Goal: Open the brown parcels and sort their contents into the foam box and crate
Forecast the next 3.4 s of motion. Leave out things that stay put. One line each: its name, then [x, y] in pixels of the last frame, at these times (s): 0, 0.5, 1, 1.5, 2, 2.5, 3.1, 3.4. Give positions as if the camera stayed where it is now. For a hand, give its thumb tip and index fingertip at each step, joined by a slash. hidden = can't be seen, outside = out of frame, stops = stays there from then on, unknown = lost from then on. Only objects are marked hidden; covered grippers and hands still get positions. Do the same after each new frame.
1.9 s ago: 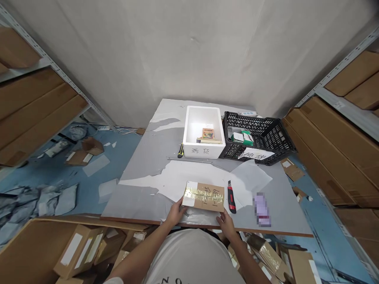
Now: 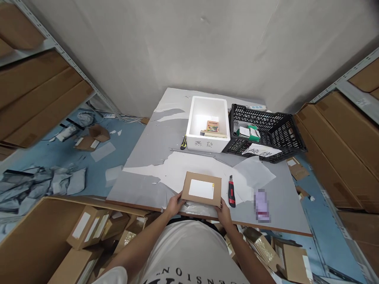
small brown cardboard parcel: [201, 189] [203, 188] [204, 184] [203, 186] [203, 187] [205, 183] [203, 185] [203, 185]
left hand: [185, 201]/[186, 193] [185, 192]/[186, 189] [186, 182]/[186, 183] [187, 187]/[186, 184] [184, 198]/[185, 187] [187, 191]/[184, 180] [189, 184]/[188, 179] [187, 183]/[185, 180]
right hand: [216, 207]/[217, 196] [221, 197]/[218, 192] [222, 185]/[218, 192] [220, 187]/[218, 189] [218, 204]/[219, 192] [223, 194]/[221, 192] [219, 184]/[220, 190] [220, 185]/[219, 189]

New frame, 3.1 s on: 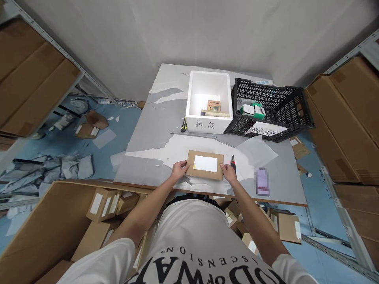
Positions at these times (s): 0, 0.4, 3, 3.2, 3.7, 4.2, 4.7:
red and black utility knife: [233, 166] [233, 166] [220, 142] [199, 157] [199, 157] [225, 160] [237, 166]
left hand: [191, 164]/[190, 160] [189, 164]/[187, 161] [199, 179]/[201, 169] stops
right hand: [221, 163]/[221, 169] [222, 164]/[221, 169] [219, 153]/[216, 141] [206, 160]/[197, 154] [209, 162]/[197, 158] [233, 163]/[219, 160] [252, 171]/[234, 166]

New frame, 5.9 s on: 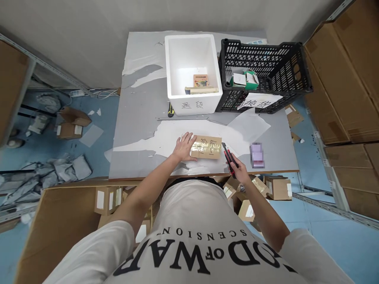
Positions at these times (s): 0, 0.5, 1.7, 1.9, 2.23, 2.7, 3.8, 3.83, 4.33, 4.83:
red and black utility knife: [230, 159] [227, 152] [232, 154] [231, 153] [222, 156] stops
left hand: [197, 161]/[197, 137] [198, 159]/[196, 136] [190, 143]/[187, 131] [185, 141]/[185, 132] [185, 140]/[185, 133] [180, 141]/[182, 138] [189, 156]/[186, 151] [189, 153]/[186, 148] [194, 127]/[195, 127] [174, 145]/[175, 143]
right hand: [231, 162]/[231, 153] [232, 163]/[231, 154] [229, 157]/[233, 150] [228, 158]/[232, 150] [226, 157]/[228, 151] [220, 149]/[221, 143] [216, 145]/[216, 139] [218, 149]/[218, 142] [220, 163]/[212, 162] [220, 135]/[216, 139]

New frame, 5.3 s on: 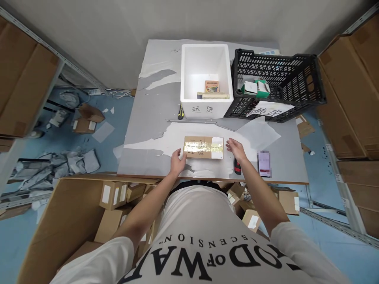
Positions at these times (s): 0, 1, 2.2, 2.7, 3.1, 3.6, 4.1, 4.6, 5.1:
red and black utility knife: [237, 163] [233, 153] [238, 167] [238, 159] [234, 158] [220, 162] stops
left hand: [186, 154]/[181, 149] [207, 160]/[204, 138] [207, 161]/[204, 138] [206, 160]/[205, 147] [202, 167]/[202, 153] [202, 171]/[202, 154] [201, 171]/[202, 154] [199, 172]/[202, 155] [188, 161]/[191, 138]
right hand: [229, 141]/[228, 140] [235, 164]/[236, 155] [244, 176]/[243, 166] [235, 167]/[239, 160] [234, 169]/[238, 160] [211, 149]/[209, 137] [212, 144]/[210, 139] [215, 130]/[220, 127] [205, 161]/[204, 146]

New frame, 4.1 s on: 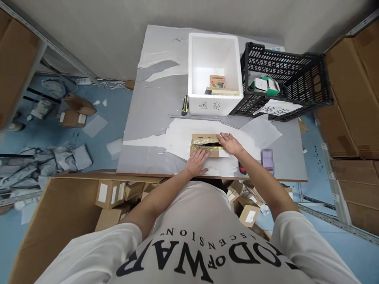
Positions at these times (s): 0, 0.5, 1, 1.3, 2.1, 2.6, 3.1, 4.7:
left hand: [208, 170]/[209, 152] [206, 171]/[210, 154] [195, 160]/[199, 136] [194, 158]/[197, 137] [187, 153]/[199, 141] [201, 155]/[195, 155] [199, 155]/[195, 143] [207, 163]/[203, 144]
right hand: [219, 142]/[217, 137] [223, 128]/[227, 126] [212, 160]/[212, 144] [214, 160]/[214, 153] [221, 161]/[216, 157] [212, 156]/[218, 156] [228, 158]/[233, 151] unknown

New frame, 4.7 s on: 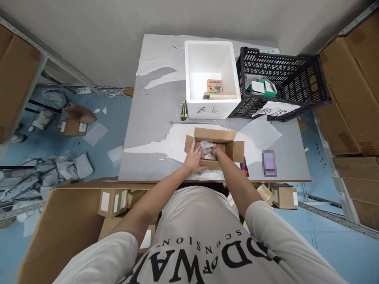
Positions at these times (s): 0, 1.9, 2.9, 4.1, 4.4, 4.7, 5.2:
translucent white foam sleeve: hidden [258, 156] [164, 157] [161, 165] stops
pink illustrated flat box: hidden [239, 160] [236, 157] [226, 157] [224, 153] [221, 151] [226, 152]
left hand: [209, 167]/[203, 148] [229, 156]/[225, 153] [173, 153]/[158, 146] [215, 173]/[206, 161] [215, 168]/[208, 158] [212, 163]/[212, 160] [219, 167]/[218, 164]

